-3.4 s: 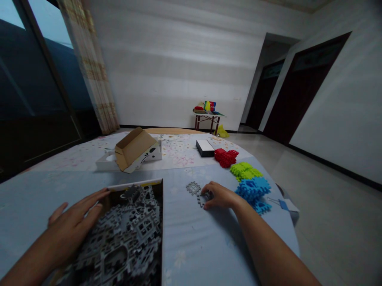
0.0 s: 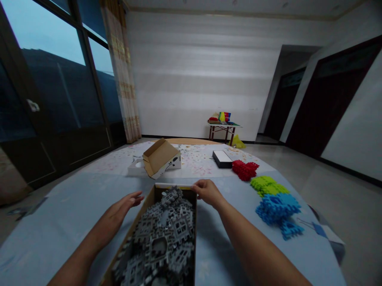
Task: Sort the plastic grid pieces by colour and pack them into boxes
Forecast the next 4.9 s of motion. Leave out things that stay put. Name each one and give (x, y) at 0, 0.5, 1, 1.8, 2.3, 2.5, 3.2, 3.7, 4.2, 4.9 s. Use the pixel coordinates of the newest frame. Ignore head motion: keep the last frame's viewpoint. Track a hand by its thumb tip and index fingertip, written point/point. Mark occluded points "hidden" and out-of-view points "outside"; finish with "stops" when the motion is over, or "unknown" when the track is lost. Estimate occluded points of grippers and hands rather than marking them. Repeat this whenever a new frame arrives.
cardboard box of grey pieces: (162, 234) (191, 210) (192, 209) (208, 210) (208, 210) (208, 210) (208, 210) (208, 210) (208, 210) (214, 228)
yellow cartoon-printed cardboard lid: (161, 157) (161, 157) (162, 154) (185, 158) (196, 148) (191, 152) (186, 188) (185, 188) (184, 196) (185, 200)
left hand: (134, 197)/(142, 193) (156, 202)/(151, 190) (164, 171)/(162, 162) (176, 187)/(177, 182) (160, 179)/(157, 170) (147, 172)/(146, 167) unknown
right hand: (193, 186)/(192, 190) (221, 186)/(224, 193) (219, 189)/(221, 200) (208, 171)/(201, 171) (222, 169)/(215, 160) (226, 171)/(218, 161) (224, 194)/(214, 184) (224, 197)/(214, 187) (224, 200)/(214, 191) (226, 194)/(219, 187)

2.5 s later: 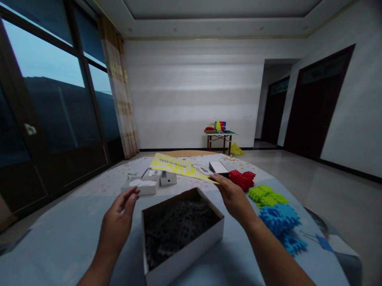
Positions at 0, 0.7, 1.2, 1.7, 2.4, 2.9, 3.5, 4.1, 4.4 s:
cardboard box of grey pieces: (181, 234) (181, 234) (181, 234) (181, 234) (193, 261) (191, 252) (187, 247) (189, 249) (183, 242)
yellow cartoon-printed cardboard lid: (184, 168) (180, 207) (180, 208) (178, 217) (180, 221) (180, 218) (180, 217) (180, 216) (178, 209)
right hand: (218, 186)/(210, 176) (219, 211)/(208, 201) (219, 215)/(208, 204) (220, 219)/(209, 209) (221, 212)/(214, 204) (216, 211)/(209, 202) (216, 211)/(211, 204) (218, 204)/(213, 202) (208, 216)/(210, 216)

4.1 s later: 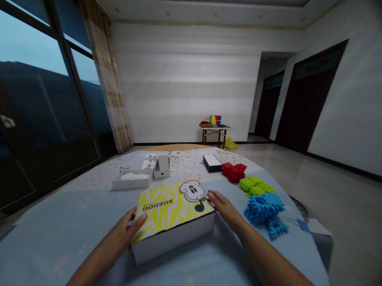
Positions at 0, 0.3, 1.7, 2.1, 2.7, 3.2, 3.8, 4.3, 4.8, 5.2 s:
cardboard box of grey pieces: (174, 238) (167, 232) (156, 241) (181, 235) (181, 255) (167, 269) (178, 245) (178, 245) (180, 242) (179, 230)
yellow cartoon-printed cardboard lid: (172, 207) (170, 201) (165, 204) (149, 210) (151, 223) (155, 221) (161, 219) (159, 220) (162, 216) (174, 200)
left hand: (146, 214)/(140, 206) (145, 212)/(138, 199) (133, 208)/(130, 200) unknown
right hand: (209, 194)/(205, 193) (199, 206)/(201, 206) (195, 203)/(195, 195) (178, 242)/(191, 202) (189, 262)/(183, 219) (184, 264)/(180, 229) (187, 233)/(186, 222) (191, 207)/(198, 189) (193, 194)/(192, 190) (203, 189)/(203, 186)

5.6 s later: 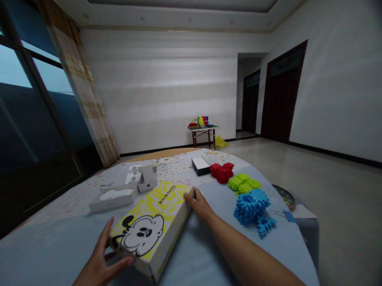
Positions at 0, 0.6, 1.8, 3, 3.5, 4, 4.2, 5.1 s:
cardboard box of grey pieces: (167, 245) (174, 211) (185, 179) stops
yellow cartoon-printed cardboard lid: (153, 218) (172, 187) (183, 165) stops
long white box: (113, 199) (113, 199) (113, 199) (142, 223) (160, 218) (165, 221) (172, 224) (168, 223)
white moulded plastic insert: (115, 195) (115, 195) (115, 195) (143, 218) (162, 215) (167, 218) (173, 222) (172, 219)
left hand: (132, 249)/(112, 220) (171, 204)/(150, 195) (161, 185)/(153, 180) (127, 248)/(130, 243) (153, 233)/(130, 221) (162, 240)/(142, 218) (160, 249)/(148, 219) (161, 249)/(144, 217)
right hand: (186, 193)/(188, 187) (200, 200)/(197, 210) (193, 211)/(193, 221) (193, 213)/(195, 224) (194, 210)/(196, 220) (194, 209)/(195, 218) (198, 204)/(197, 212) (183, 219)/(180, 198)

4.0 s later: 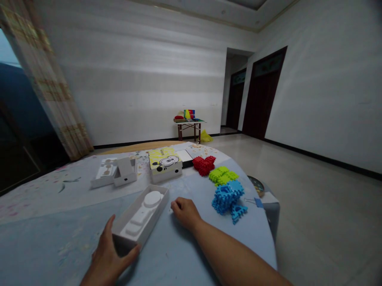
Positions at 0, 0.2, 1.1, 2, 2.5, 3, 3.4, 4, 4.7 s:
long white box: (142, 218) (149, 220) (144, 219) (137, 218) (122, 217) (117, 219) (113, 220) (126, 219) (126, 219)
white moulded plastic insert: (144, 214) (150, 218) (149, 215) (172, 177) (171, 185) (165, 204) (164, 204) (166, 204) (168, 203)
left hand: (137, 238)/(114, 217) (135, 247)/(122, 217) (135, 247)/(115, 216) (131, 243)/(104, 216) (114, 237)/(86, 220) unknown
right hand: (174, 203)/(175, 212) (178, 198)/(177, 205) (161, 214)/(160, 193) (182, 178)/(187, 169) (182, 183)/(185, 174) (175, 196)/(176, 184) (176, 194)/(174, 185) (173, 203)/(166, 201) (173, 205)/(167, 203)

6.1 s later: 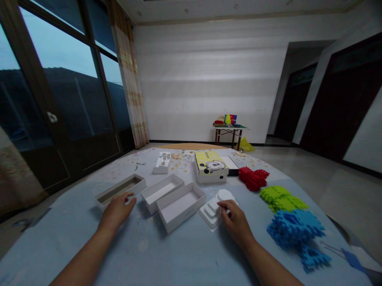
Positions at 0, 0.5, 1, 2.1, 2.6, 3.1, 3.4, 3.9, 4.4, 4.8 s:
long white box: (181, 207) (181, 207) (181, 207) (182, 207) (169, 218) (160, 229) stops
small white box with white interior: (162, 192) (168, 188) (170, 187) (175, 187) (167, 190) (162, 191) (166, 194) (159, 199) stops
left hand: (135, 199)/(133, 195) (152, 188)/(148, 188) (158, 190)/(153, 186) (172, 195)/(170, 188) (161, 203)/(161, 207) (168, 205)/(173, 197) (168, 195)/(170, 191) (126, 198)/(130, 199) (138, 199)/(139, 201) (136, 199)/(138, 202)

